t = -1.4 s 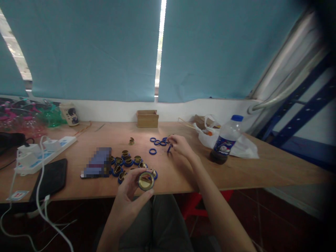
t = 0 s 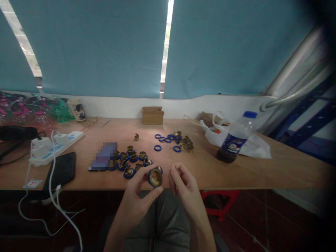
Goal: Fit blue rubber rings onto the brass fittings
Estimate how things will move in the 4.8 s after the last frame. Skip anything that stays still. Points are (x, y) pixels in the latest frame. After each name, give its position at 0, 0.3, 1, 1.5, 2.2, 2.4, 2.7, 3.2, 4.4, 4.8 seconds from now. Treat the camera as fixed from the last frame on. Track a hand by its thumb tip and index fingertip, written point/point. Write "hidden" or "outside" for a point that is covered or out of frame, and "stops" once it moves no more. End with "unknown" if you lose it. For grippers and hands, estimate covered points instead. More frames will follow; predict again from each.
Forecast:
brass fitting with blue ring: (155, 178) (156, 178) (160, 184) (160, 187) (159, 187) (158, 187) (159, 190) (157, 185) (146, 171) (145, 169)
left hand: (160, 187)/(157, 166) (160, 189)/(159, 166) (162, 189)/(166, 171) (163, 193)/(166, 176) (158, 189)/(161, 178) (158, 190)/(161, 178) (160, 195)/(163, 179) (161, 190)/(161, 174) (145, 176)/(142, 164) (143, 170)/(142, 164)
right hand: (170, 166)/(171, 178) (171, 172)/(168, 182) (165, 176)/(168, 189) (163, 180)/(170, 192) (162, 177)/(165, 194) (161, 177)/(165, 194) (162, 178)/(169, 196) (165, 189)/(160, 201) (185, 158)/(182, 160) (175, 150)/(176, 148)

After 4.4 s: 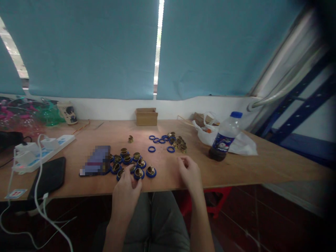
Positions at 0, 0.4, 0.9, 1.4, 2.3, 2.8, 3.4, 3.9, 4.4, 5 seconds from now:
blue rubber ring: (171, 149) (171, 150) (153, 177) (155, 178) (146, 173) (153, 184) (152, 187) (152, 188) (153, 187) (155, 189)
brass fitting: hidden hidden hidden (183, 148) (162, 179) (155, 183) (155, 186) (155, 187) (156, 188) (156, 190)
left hand: (138, 178)/(136, 166) (136, 172)/(135, 167) (155, 177)/(156, 171) (149, 171)/(152, 176) (145, 176)/(145, 165) (159, 190)/(154, 169) (159, 196)/(155, 173) (159, 196)/(155, 173) (150, 185)/(153, 172) (151, 183)/(153, 173)
right hand: (178, 158)/(175, 160) (169, 150)/(170, 148) (160, 182)/(159, 185) (185, 152)/(187, 150) (161, 185)/(153, 171) (159, 192)/(156, 169) (164, 188)/(159, 172) (162, 189)/(156, 176) (162, 188)/(157, 175) (161, 187)/(154, 174)

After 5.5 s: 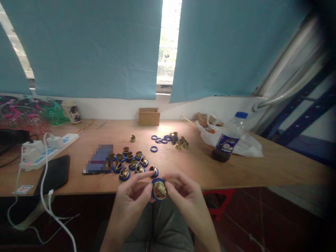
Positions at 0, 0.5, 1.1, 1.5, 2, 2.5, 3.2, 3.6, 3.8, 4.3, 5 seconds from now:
blue rubber ring: (159, 189) (159, 187) (155, 184) (154, 183) (159, 184) (158, 188) (144, 185) stops
brass fitting: (160, 190) (160, 186) (155, 182) (154, 180) (158, 183) (156, 187) (144, 184) stops
left hand: (154, 182)/(155, 174) (156, 187)/(161, 176) (157, 187)/(157, 171) (157, 186)/(157, 173) (155, 180)/(158, 173) (165, 198)/(165, 186) (158, 189)/(154, 177) (159, 190)/(153, 172) (159, 191)/(154, 172) (158, 190)/(153, 172) (156, 191)/(151, 175)
right hand: (163, 181)/(161, 180) (163, 175)/(160, 176) (161, 179)/(157, 170) (158, 182)/(156, 170) (163, 184)/(162, 172) (158, 190)/(158, 174) (159, 159)/(162, 156) (159, 157)/(162, 154) (160, 156)/(162, 154) (156, 156)/(158, 154) (162, 156)/(159, 158)

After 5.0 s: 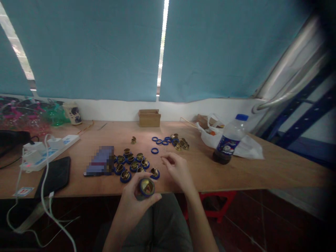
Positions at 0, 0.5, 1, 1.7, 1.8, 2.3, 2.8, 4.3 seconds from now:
blue rubber ring: (146, 188) (151, 190) (156, 191) (157, 192) (157, 190) (156, 190) (158, 196) (162, 200)
brass fitting: (146, 187) (151, 190) (155, 191) (155, 191) (155, 190) (155, 190) (158, 194) (160, 201)
left hand: (158, 193)/(152, 177) (161, 198)/(152, 168) (164, 201)/(157, 182) (164, 201)/(159, 180) (163, 201)/(158, 180) (163, 200)/(158, 181) (167, 209)/(159, 186) (153, 204)/(165, 196)
right hand: (163, 158)/(160, 160) (168, 178)/(167, 187) (165, 182)/(165, 192) (163, 188)/(164, 194) (162, 190)/(164, 195) (162, 191)/(164, 196) (161, 194)/(169, 205) (166, 207)/(165, 217)

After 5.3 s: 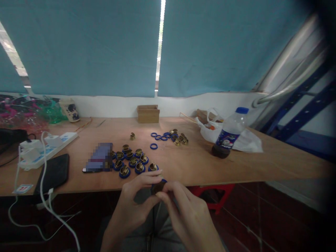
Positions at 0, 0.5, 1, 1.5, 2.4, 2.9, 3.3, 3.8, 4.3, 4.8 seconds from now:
blue rubber ring: (159, 186) (158, 197) (159, 197) (160, 194) (159, 194) (159, 195) (160, 197) (158, 199) stops
brass fitting: (158, 188) (159, 197) (160, 196) (161, 194) (159, 194) (159, 195) (159, 197) stops
left hand: (160, 195)/(161, 180) (156, 203)/(160, 186) (156, 200)/(161, 185) (158, 197)/(164, 184) (165, 205)/(166, 180) (162, 205)/(165, 180) (164, 209)/(168, 183) (163, 211)/(167, 190) (161, 210)/(165, 189) (152, 197)/(158, 184)
right hand: (164, 191)/(162, 198) (164, 192)/(159, 200) (166, 192)/(161, 198) (167, 189)/(163, 196) (171, 177)/(169, 190) (171, 181)/(171, 195) (167, 190)/(171, 198) (164, 200)/(176, 207) (162, 199)/(173, 207) (160, 187)/(159, 205)

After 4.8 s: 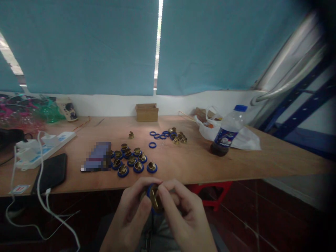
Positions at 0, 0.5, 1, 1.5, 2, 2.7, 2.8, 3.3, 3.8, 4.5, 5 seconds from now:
blue rubber ring: (154, 197) (156, 199) (155, 189) (158, 195) (145, 181) (144, 177) (144, 175) (140, 168) stops
brass fitting: (156, 197) (158, 197) (157, 189) (157, 194) (143, 181) (143, 176) (143, 174) (140, 166) stops
brass fitting: hidden hidden hidden hidden (176, 141) (176, 141) (176, 141) (176, 140) (150, 164) (141, 173) (143, 176)
blue rubber ring: (152, 145) (152, 145) (152, 145) (152, 145) (152, 145) (152, 145) (152, 145) (152, 145) (152, 145) (152, 143) (150, 167)
left hand: (149, 196)/(156, 183) (152, 188)/(159, 185) (150, 191)/(158, 177) (155, 201)/(162, 184) (147, 184)/(147, 175) (145, 178)/(141, 167) (144, 177)/(138, 165) (142, 171)/(139, 166) (151, 172)/(147, 162) (147, 180)/(136, 166) (152, 184)/(132, 163)
right hand: (158, 186)/(157, 204) (157, 185)/(159, 205) (165, 183)/(165, 189) (164, 189)/(166, 190) (170, 174)/(168, 176) (172, 170)/(168, 172) (174, 165)/(171, 166) (174, 140)/(177, 138) (153, 157)/(155, 164) (148, 144)/(148, 140) (153, 174)/(151, 160)

